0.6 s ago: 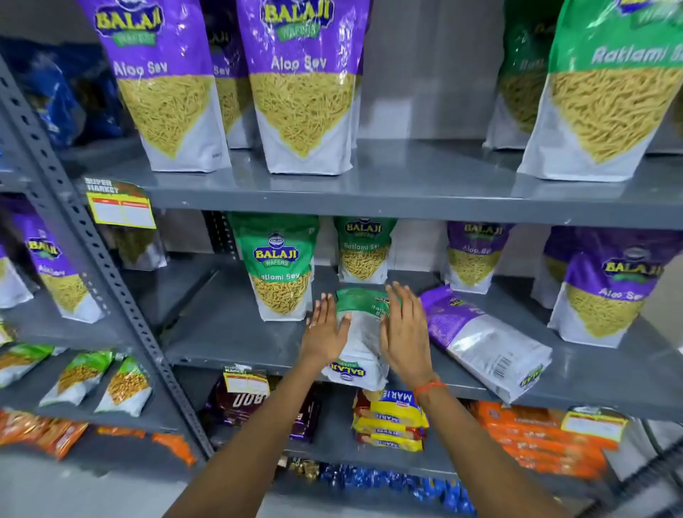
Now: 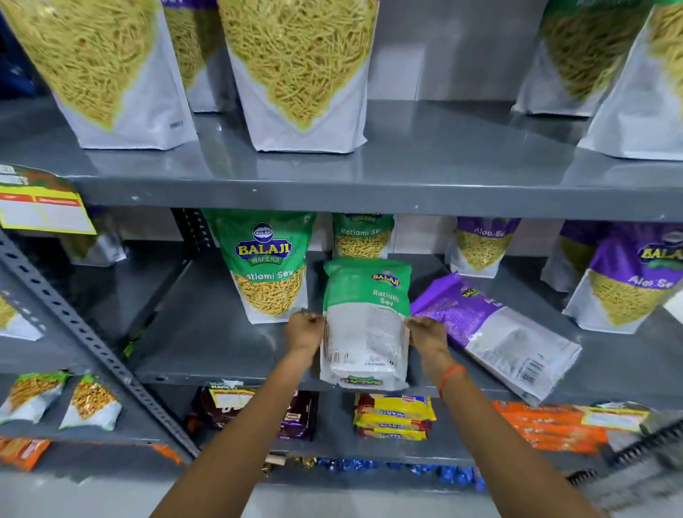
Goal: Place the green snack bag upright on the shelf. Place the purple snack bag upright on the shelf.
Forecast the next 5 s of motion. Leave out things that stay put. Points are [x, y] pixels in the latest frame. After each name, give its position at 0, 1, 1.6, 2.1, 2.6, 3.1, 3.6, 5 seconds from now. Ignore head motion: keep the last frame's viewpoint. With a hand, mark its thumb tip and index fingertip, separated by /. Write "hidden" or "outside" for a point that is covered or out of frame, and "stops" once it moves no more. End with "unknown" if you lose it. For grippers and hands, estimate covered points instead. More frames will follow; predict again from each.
green Balaji Ratlami Sev bag: [365, 324] [381, 284] [365, 279] [367, 269] stops
purple Balaji Aloo Sev bag: [497, 337] [497, 337] [497, 337] [497, 337] [486, 333] [508, 290] [531, 283] [528, 270]
left hand: [318, 322]/[320, 330] [398, 344]/[361, 310] [337, 313]/[340, 317] [331, 303]/[334, 305] [480, 344]/[477, 355] [482, 307]/[493, 308] [550, 340]/[511, 314] [601, 330]/[562, 289]
right hand: [404, 326]/[398, 334] [410, 316]/[405, 318] [396, 308]/[398, 281] [404, 322]/[403, 292] [511, 321]/[507, 320] [547, 288]/[534, 287] [561, 322]/[553, 318] [640, 333]/[675, 310]

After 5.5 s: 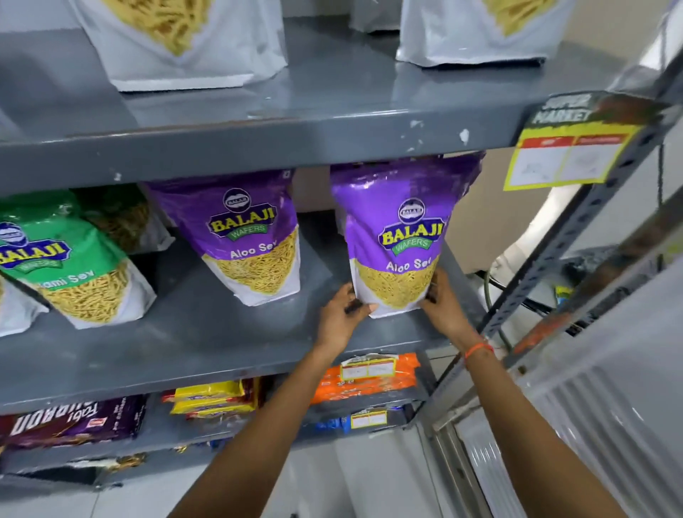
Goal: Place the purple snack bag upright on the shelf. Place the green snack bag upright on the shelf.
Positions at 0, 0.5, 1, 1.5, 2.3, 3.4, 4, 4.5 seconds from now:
green Balaji Ratlami Sev bag: [62, 262] [62, 262] [62, 262] [62, 262] [62, 262] [70, 299] [13, 322] [13, 322]
purple Balaji Aloo Sev bag: [241, 235] [241, 235] [241, 235] [268, 260] [264, 293] stops
purple Balaji Aloo Sev bag: [401, 235] [429, 256] [460, 267] [460, 267] [460, 267] [460, 267] [460, 267] hidden
left hand: [373, 308]/[365, 293] [388, 337]/[375, 306] [254, 294]/[188, 274] [246, 332]/[241, 321] [238, 357]/[224, 319] [55, 377]/[61, 356] outside outside
right hand: [417, 301]/[421, 271] [430, 322]/[438, 293] [301, 300]/[309, 262] [302, 321]/[306, 295] [310, 345]/[320, 317] [123, 364]/[137, 337] outside outside/[33, 292]

